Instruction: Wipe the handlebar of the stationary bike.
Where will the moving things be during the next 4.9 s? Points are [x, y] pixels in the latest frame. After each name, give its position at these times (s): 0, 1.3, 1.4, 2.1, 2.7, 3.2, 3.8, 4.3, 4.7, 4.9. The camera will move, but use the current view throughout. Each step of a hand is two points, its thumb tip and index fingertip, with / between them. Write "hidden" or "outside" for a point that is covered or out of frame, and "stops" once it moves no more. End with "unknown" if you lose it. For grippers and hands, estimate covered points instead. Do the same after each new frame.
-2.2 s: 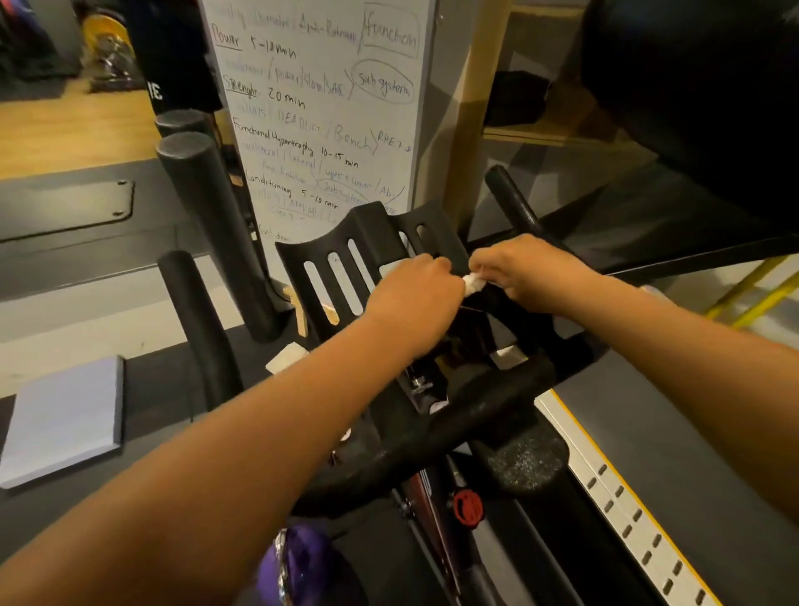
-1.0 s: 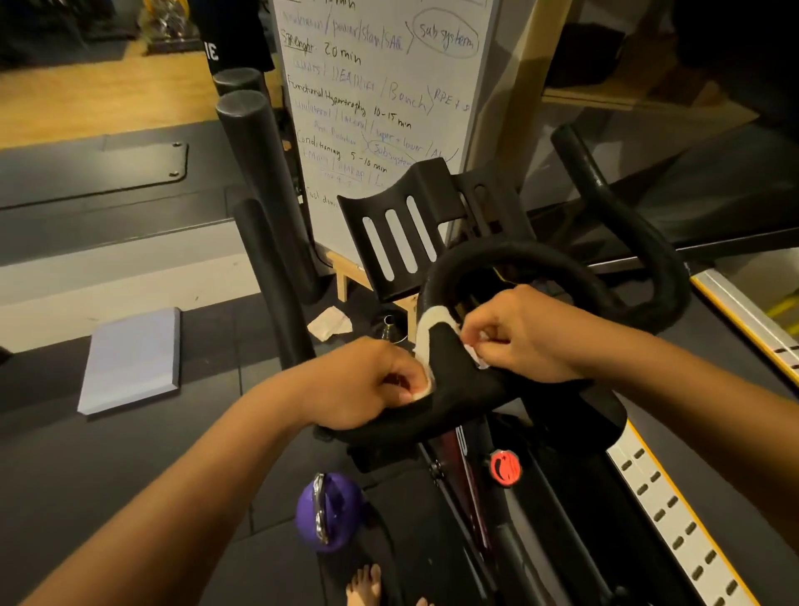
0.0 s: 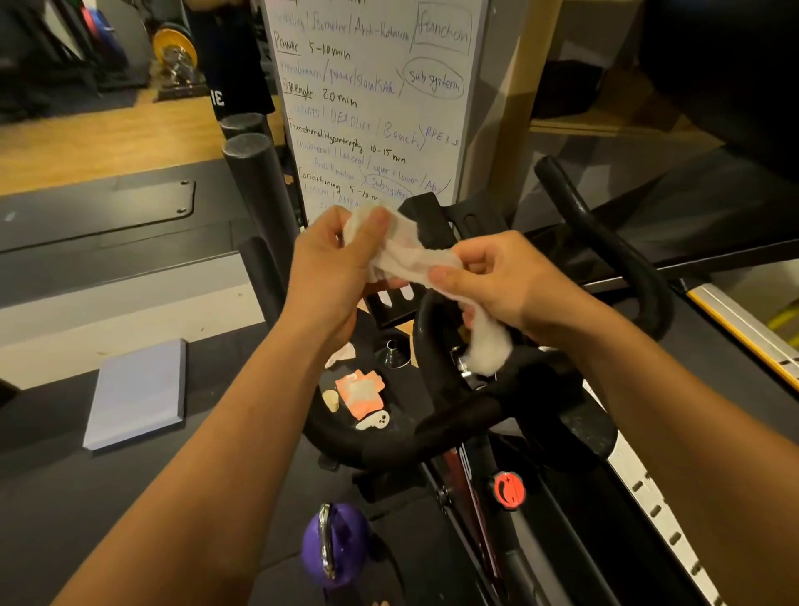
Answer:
white wet wipe: [422, 265] [380, 267] [376, 220] [449, 234] [477, 225] [575, 284] [520, 341] [536, 343] [595, 422] [597, 390]
left hand: [382, 212]/[376, 234] [347, 243]/[378, 252] [349, 243]/[382, 252] [422, 224]/[409, 186] [445, 228]/[447, 192] [479, 303]/[473, 257] [451, 293]/[438, 278] [462, 351]/[446, 304] [544, 516]/[546, 488] [545, 463]/[554, 474]
right hand: [429, 271]/[432, 289] [383, 257]/[377, 259] [385, 218]/[384, 220] [449, 227]/[458, 230] [492, 219]/[494, 203] [592, 295]/[596, 306] [527, 335]/[536, 351] [575, 368]/[535, 357] [617, 456]/[595, 445] [606, 411]/[597, 427]

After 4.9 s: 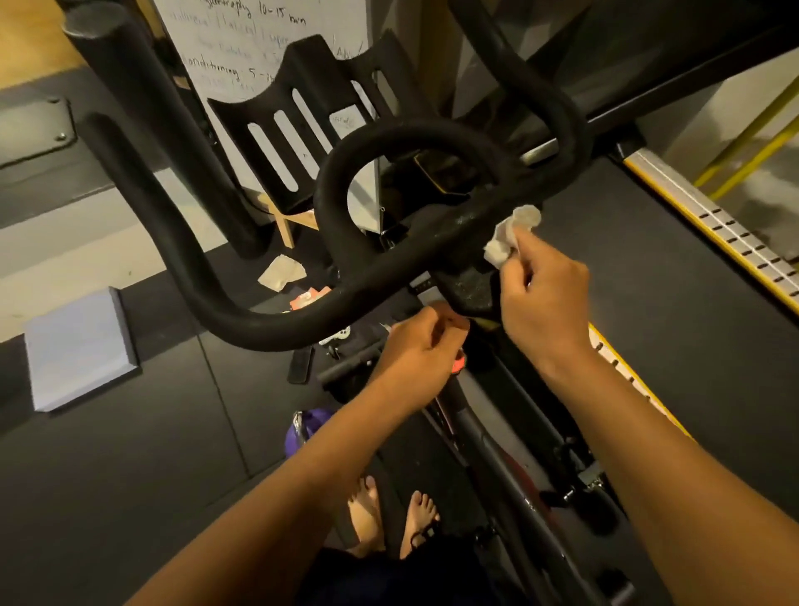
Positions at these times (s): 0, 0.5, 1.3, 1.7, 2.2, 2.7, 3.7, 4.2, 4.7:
white wet wipe: [509, 235] [443, 277] [455, 184] [467, 301] [399, 317] [437, 272] [438, 281] [430, 288] [423, 294]
left hand: [466, 317]/[474, 324] [419, 288]/[459, 281] [421, 323]/[438, 320] [446, 342]/[469, 333] [382, 307]/[375, 299] [435, 276]/[436, 276] [453, 302]/[434, 285] unknown
right hand: [519, 254]/[511, 271] [448, 304]/[431, 291] [458, 193]/[471, 220] [484, 336]/[460, 292] [453, 288]/[469, 277] [465, 236]/[474, 260] [465, 274]/[451, 215] unknown

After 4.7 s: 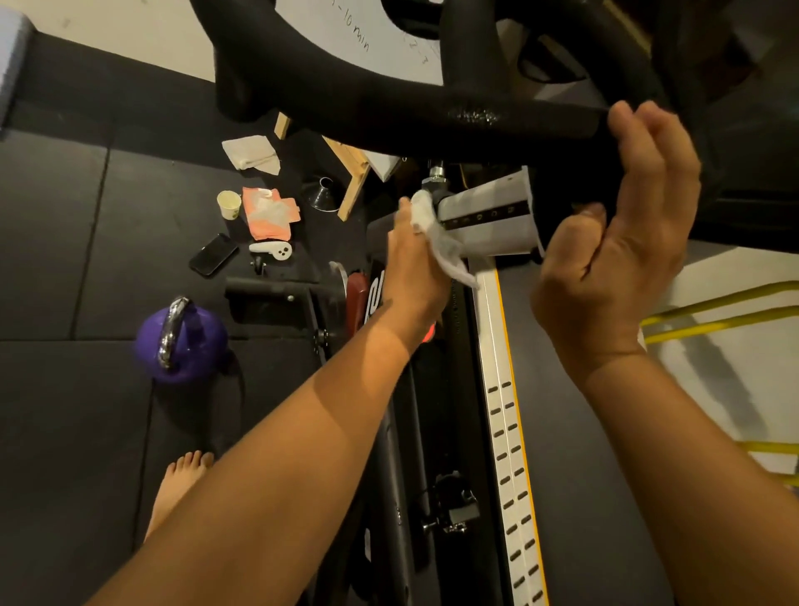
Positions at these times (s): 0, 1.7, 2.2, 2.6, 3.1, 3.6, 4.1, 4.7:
white wet wipe: [438, 237] hidden hidden hidden [366, 229] [525, 246] [487, 239] [691, 333]

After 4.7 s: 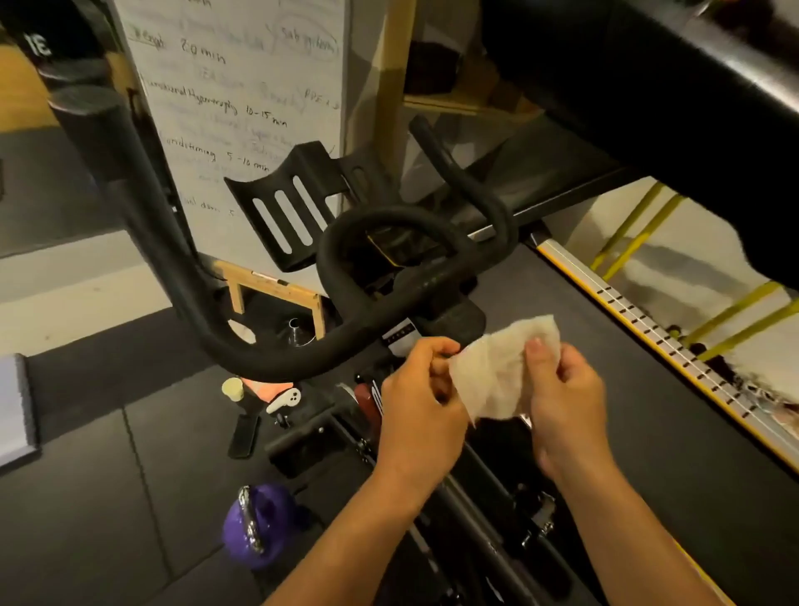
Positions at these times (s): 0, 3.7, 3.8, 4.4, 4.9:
white wet wipe: [502, 367] hidden [423, 382] [309, 532] [274, 554]
left hand: [474, 379]/[469, 351] [482, 265]/[454, 258] [479, 269]/[460, 245] [303, 487]/[316, 492] [250, 519]/[256, 483]

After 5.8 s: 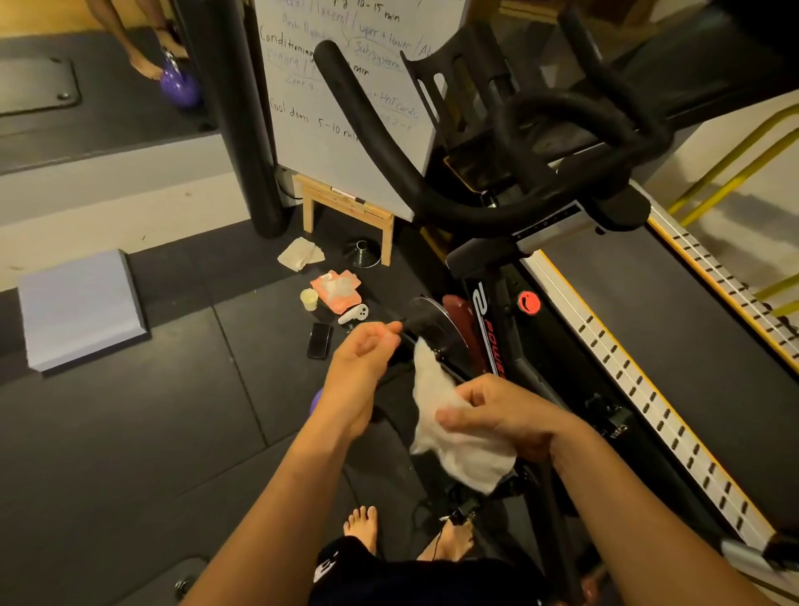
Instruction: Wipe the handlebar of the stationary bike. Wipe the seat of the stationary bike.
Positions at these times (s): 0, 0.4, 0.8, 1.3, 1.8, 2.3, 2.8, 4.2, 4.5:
white wet wipe: [452, 427] [459, 422] [490, 418] [466, 408] [460, 387] [456, 385] [476, 403] [468, 240] [492, 371]
left hand: [398, 338]/[400, 337] [452, 392]/[456, 402] [465, 421]/[457, 397] [493, 415]/[482, 377] [432, 366]/[430, 343] [438, 343]/[439, 356] [442, 389]/[436, 386] [541, 364]/[510, 353] [503, 414]/[479, 407]
right hand: [428, 409]/[442, 426] [477, 407]/[463, 411] [543, 372]/[527, 369] [498, 391]/[465, 401] [504, 363]/[498, 361] [518, 358]/[511, 351] [494, 391]/[482, 393] [489, 276]/[484, 266] [517, 391]/[519, 388]

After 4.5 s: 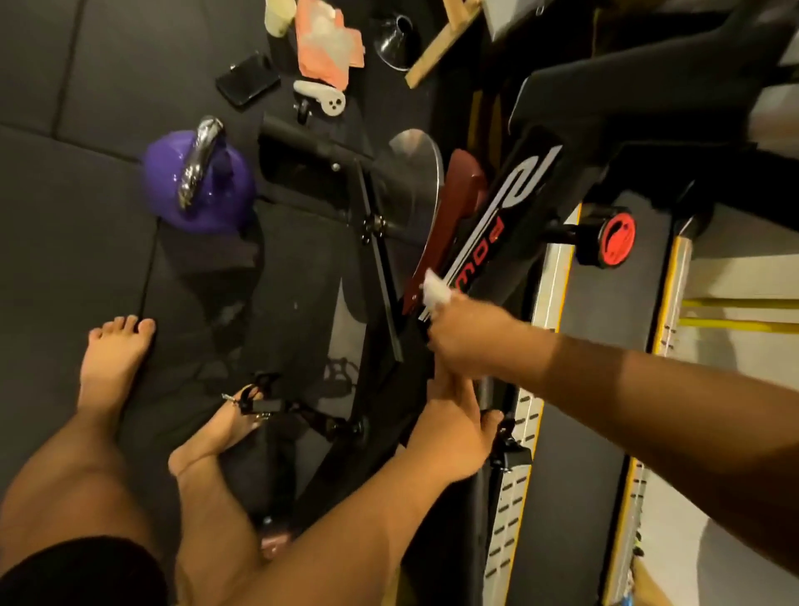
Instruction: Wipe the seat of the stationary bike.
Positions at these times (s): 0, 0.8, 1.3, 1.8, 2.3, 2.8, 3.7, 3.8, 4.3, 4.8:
white wet wipe: [436, 292] [469, 235] [462, 317] [487, 424] [515, 544] [496, 412] [457, 513] [450, 526] [527, 209] [498, 260]
left hand: [400, 355]/[376, 321] [426, 362]/[420, 336] [414, 360]/[411, 332] [393, 360]/[396, 336] [442, 451]/[458, 460] [477, 401]/[501, 390] [442, 317]/[499, 322] [448, 320]/[499, 322] [474, 174]/[490, 184] [449, 185]/[472, 190]
right hand: [446, 344]/[449, 342] [458, 303]/[459, 264] [466, 371]/[458, 360] [511, 351]/[499, 351] [493, 521]/[480, 505] [443, 380]/[500, 369] [485, 526]/[518, 517] [479, 545]/[501, 540] [575, 253]/[581, 258] [489, 258]/[512, 268]

